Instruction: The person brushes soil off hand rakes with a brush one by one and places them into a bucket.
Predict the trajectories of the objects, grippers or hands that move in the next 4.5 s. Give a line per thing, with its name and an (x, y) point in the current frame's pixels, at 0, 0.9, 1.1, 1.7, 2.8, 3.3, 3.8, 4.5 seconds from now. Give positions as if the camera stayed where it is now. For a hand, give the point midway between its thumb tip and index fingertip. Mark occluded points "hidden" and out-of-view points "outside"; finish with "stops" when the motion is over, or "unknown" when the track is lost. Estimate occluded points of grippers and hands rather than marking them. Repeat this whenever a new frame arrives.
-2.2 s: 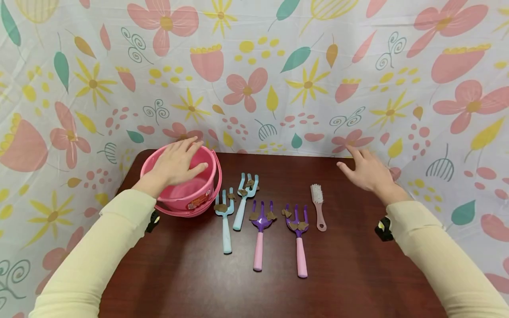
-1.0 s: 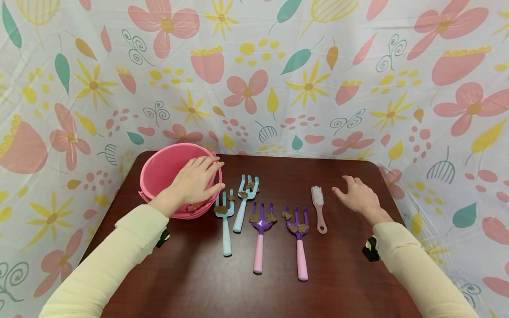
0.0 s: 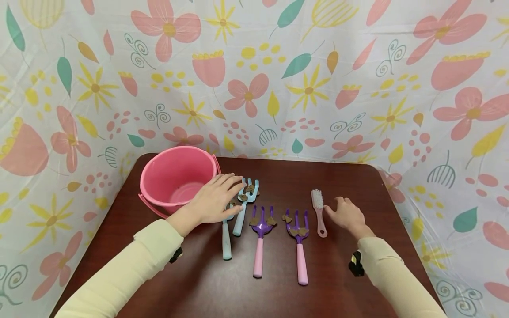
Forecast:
left hand: (252, 196) (258, 212) (256, 216) (249, 222) (240, 230) (236, 232) (235, 234) (225, 236)
right hand: (339, 203) (334, 216) (333, 217) (331, 218) stops

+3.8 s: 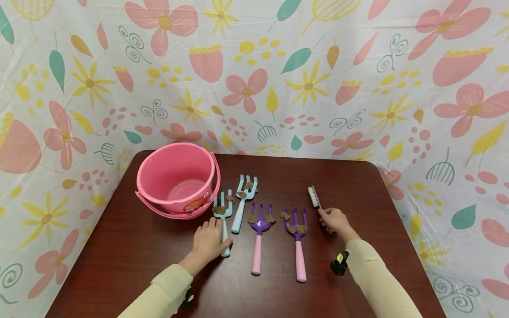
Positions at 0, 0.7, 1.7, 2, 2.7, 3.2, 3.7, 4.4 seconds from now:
light blue hand rake: (224, 222) (219, 221) (217, 217) (222, 217) (239, 206) (244, 202) (250, 200) (253, 200)
pink cleaning brush: (320, 206) (318, 206) (314, 204) (313, 200) (302, 187) (291, 182) (276, 186) (276, 185)
left hand: (234, 232) (223, 233) (215, 229) (220, 225) (236, 210) (241, 206) (246, 205) (251, 205)
right hand: (328, 214) (328, 216) (326, 212) (326, 207) (315, 196) (304, 190) (290, 192) (289, 189)

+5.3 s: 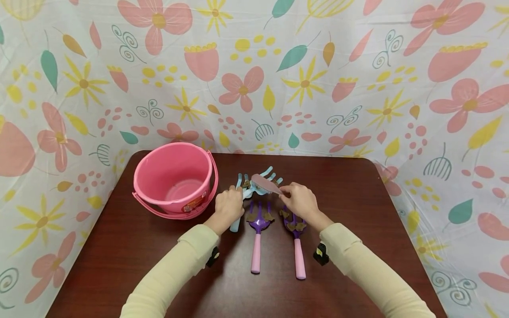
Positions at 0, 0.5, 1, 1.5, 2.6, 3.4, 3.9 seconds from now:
light blue hand rake: (248, 193) (251, 192) (250, 192) (245, 188) (240, 186) (242, 188) (246, 190)
pink cleaning brush: (274, 188) (278, 185) (275, 183) (277, 185) (291, 190) (285, 182) (281, 179)
right hand: (288, 193) (292, 190) (289, 188) (292, 190) (306, 194) (300, 186) (295, 184)

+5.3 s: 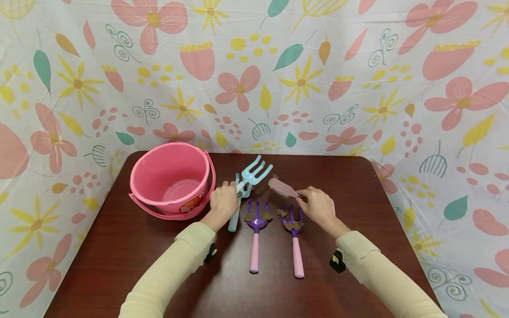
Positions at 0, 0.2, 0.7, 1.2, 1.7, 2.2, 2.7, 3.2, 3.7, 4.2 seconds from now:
light blue hand rake: (242, 185) (243, 185) (245, 188) (250, 191) (251, 192) (253, 193) (251, 193) (248, 191) (250, 191) (254, 192)
pink cleaning brush: (290, 192) (293, 191) (287, 187) (272, 188) (272, 189) (280, 185) (282, 182) (288, 174) stops
left hand: (242, 195) (243, 195) (245, 197) (250, 200) (251, 200) (251, 201) (251, 202) (249, 201) (253, 199) (259, 201)
right hand: (306, 196) (308, 195) (302, 192) (287, 193) (286, 193) (294, 190) (296, 187) (302, 179) stops

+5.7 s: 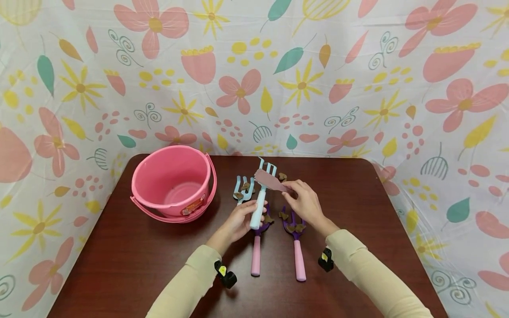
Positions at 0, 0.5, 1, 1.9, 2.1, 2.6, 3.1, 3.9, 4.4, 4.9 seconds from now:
pink cleaning brush: (277, 185) (277, 184) (282, 178) (288, 174) (282, 180) (276, 187) (279, 183) (288, 174) (294, 176) (298, 180)
left hand: (271, 203) (269, 205) (270, 207) (270, 209) (269, 209) (267, 207) (269, 210) (268, 213) (266, 212) (263, 213)
right hand: (291, 189) (290, 188) (296, 182) (301, 178) (296, 184) (290, 192) (293, 187) (301, 180) (308, 181) (312, 185)

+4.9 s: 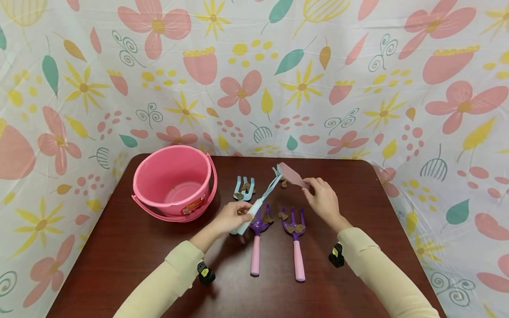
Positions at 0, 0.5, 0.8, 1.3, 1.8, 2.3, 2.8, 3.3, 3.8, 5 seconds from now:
light blue hand rake: (260, 201) (257, 201) (255, 198) (249, 193) (233, 187) (211, 171) (191, 170) (175, 171) (161, 173) (159, 176)
left hand: (263, 213) (256, 209) (252, 205) (243, 198) (229, 192) (202, 179) (183, 177) (166, 179) (152, 179) (152, 177)

